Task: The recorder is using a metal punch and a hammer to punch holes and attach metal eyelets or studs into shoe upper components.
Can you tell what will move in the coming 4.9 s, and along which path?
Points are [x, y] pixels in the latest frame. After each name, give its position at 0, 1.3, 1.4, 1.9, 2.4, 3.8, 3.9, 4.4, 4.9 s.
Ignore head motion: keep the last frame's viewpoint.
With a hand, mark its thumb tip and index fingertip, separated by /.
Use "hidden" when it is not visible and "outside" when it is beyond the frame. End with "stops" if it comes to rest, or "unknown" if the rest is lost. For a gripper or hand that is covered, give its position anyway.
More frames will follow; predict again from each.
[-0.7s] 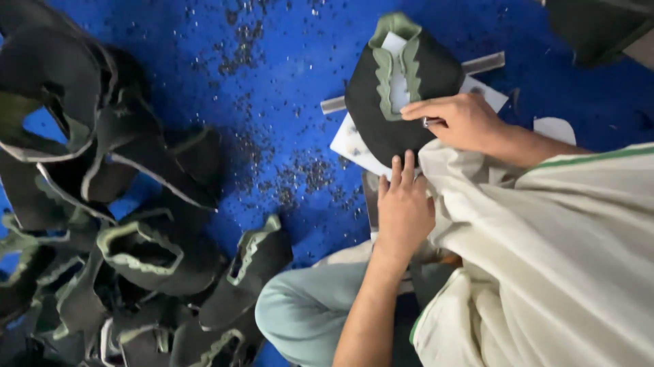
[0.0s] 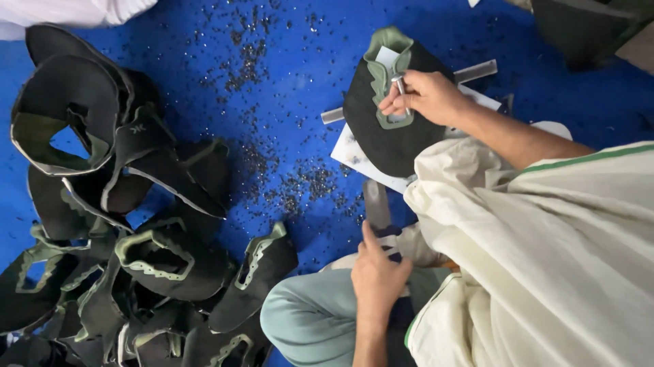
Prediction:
small metal punch: [402, 94] [396, 86] [394, 99] [393, 77] [392, 38] [374, 100] [372, 99] [363, 68] [367, 52]
flat metal hammer bar with cloth-wrapped handle: [382, 226] [293, 315] [326, 310] [278, 292] [292, 175] [282, 218] [296, 336] [283, 190] [318, 172]
black shoe upper with green trim: [393, 110] [390, 113] [391, 121] [387, 117] [386, 105] [393, 110] [390, 113] [383, 100] [386, 100]
left hand: [406, 263]/[364, 227] [385, 267]/[350, 261] [389, 243]/[361, 239] [379, 224]/[341, 223] [378, 203]/[354, 205] [381, 240]/[347, 238] [373, 291]/[313, 266] [376, 224]/[348, 220] [372, 208]/[347, 206]
right hand: [396, 104]/[394, 102] [390, 99]/[383, 103] [391, 104]/[381, 103] [388, 69]/[381, 74] [391, 24]/[385, 38] [369, 106]/[365, 107] [366, 106]/[360, 109] [360, 83]/[356, 89] [361, 55]/[355, 63]

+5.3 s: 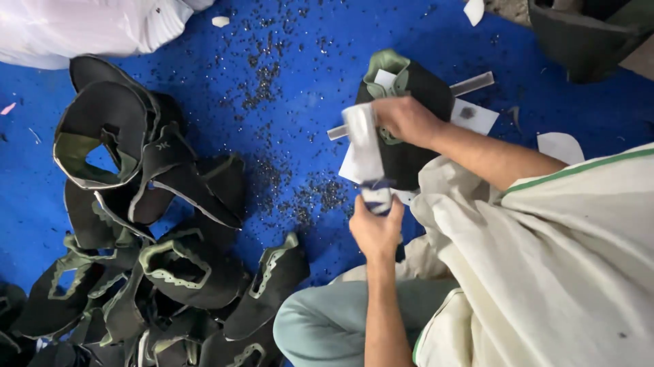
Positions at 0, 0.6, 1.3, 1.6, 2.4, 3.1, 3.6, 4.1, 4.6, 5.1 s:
small metal punch: [371, 84] [362, 102] [396, 76] [484, 68] [582, 49] [481, 115] [428, 149] [417, 124] [407, 103] [395, 108]
flat metal hammer bar with cloth-wrapped handle: [370, 168] [359, 175] [372, 195] [398, 255] [403, 247] [403, 247] [403, 247] [403, 247] [403, 247] [382, 242]
black shoe upper with green trim: [406, 127] [400, 132] [66, 290] stops
black shoe upper with green trim: [585, 35] [585, 35] [585, 35] [585, 35] [585, 35] [356, 39] [389, 122] [384, 121] [385, 129] [387, 119]
left hand: [395, 199]/[374, 197] [388, 193]/[368, 190] [403, 217]/[378, 216] [407, 272]/[379, 275] [345, 222]/[350, 209] [313, 66]/[307, 63] [384, 178]/[388, 152] [394, 193]/[399, 172] [427, 251]/[384, 223] [408, 255]/[363, 224]
right hand: [371, 119]/[364, 109] [366, 111]/[357, 101] [401, 65]/[393, 65] [476, 62]/[466, 57] [560, 59]/[574, 44] [381, 60]/[385, 37] [434, 150]/[411, 130] [427, 179]/[414, 159] [404, 112]/[397, 112] [392, 120]/[393, 121]

